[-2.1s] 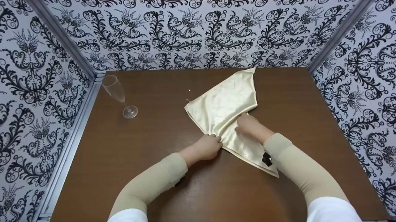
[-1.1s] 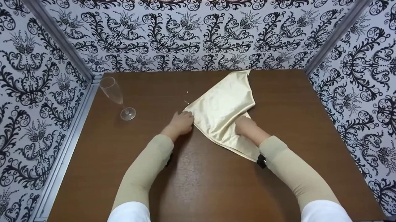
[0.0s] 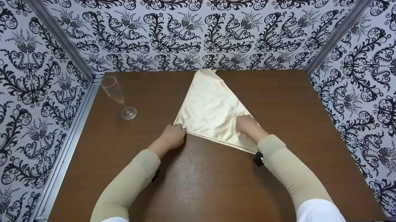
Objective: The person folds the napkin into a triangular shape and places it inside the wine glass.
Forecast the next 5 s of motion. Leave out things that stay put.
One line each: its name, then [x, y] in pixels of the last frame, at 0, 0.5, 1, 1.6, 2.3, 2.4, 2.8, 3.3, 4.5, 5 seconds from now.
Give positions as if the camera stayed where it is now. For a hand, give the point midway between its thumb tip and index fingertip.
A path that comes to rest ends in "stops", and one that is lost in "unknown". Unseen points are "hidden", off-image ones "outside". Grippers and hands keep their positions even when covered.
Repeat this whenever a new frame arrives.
cream satin napkin: [217, 115] [214, 116] [211, 115] [210, 113] [210, 108] [210, 109] [212, 107] [215, 106] [217, 109] [215, 110]
left hand: [183, 136] [182, 141] [182, 144] [184, 144] [187, 144] [188, 144] [196, 147] [205, 147] [219, 149] [210, 147]
right hand: [243, 131] [241, 125] [239, 127] [237, 129] [233, 129] [230, 131] [214, 142] [212, 153] [226, 154] [223, 154]

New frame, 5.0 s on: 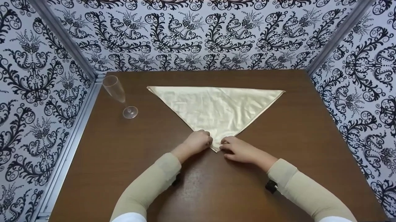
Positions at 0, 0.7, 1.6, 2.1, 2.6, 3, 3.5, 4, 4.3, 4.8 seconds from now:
cream satin napkin: [216, 109] [213, 111] [210, 111] [207, 112] stops
left hand: [210, 146] [200, 135] unknown
right hand: [223, 154] [217, 156] [216, 156] [215, 159] stops

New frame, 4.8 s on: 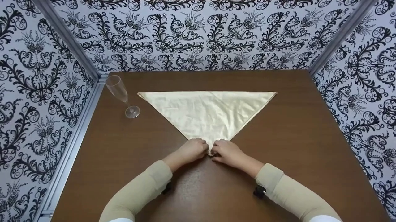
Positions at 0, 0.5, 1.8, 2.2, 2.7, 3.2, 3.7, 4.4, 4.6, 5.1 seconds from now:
left hand: [206, 152] [209, 148] [209, 152] [209, 149] [209, 146] [207, 146] [207, 147] [208, 144] [207, 143] [207, 141]
right hand: [214, 159] [212, 150] [213, 150] [213, 149] [214, 146] [213, 146] [213, 150] [214, 144] stops

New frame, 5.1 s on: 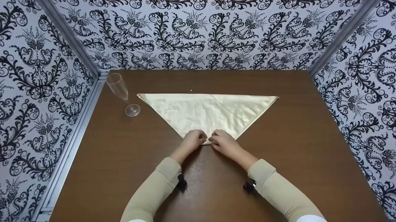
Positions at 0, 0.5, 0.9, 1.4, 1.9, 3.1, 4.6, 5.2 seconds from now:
left hand: [207, 141] [205, 142] [205, 150] [206, 147] [207, 143] stops

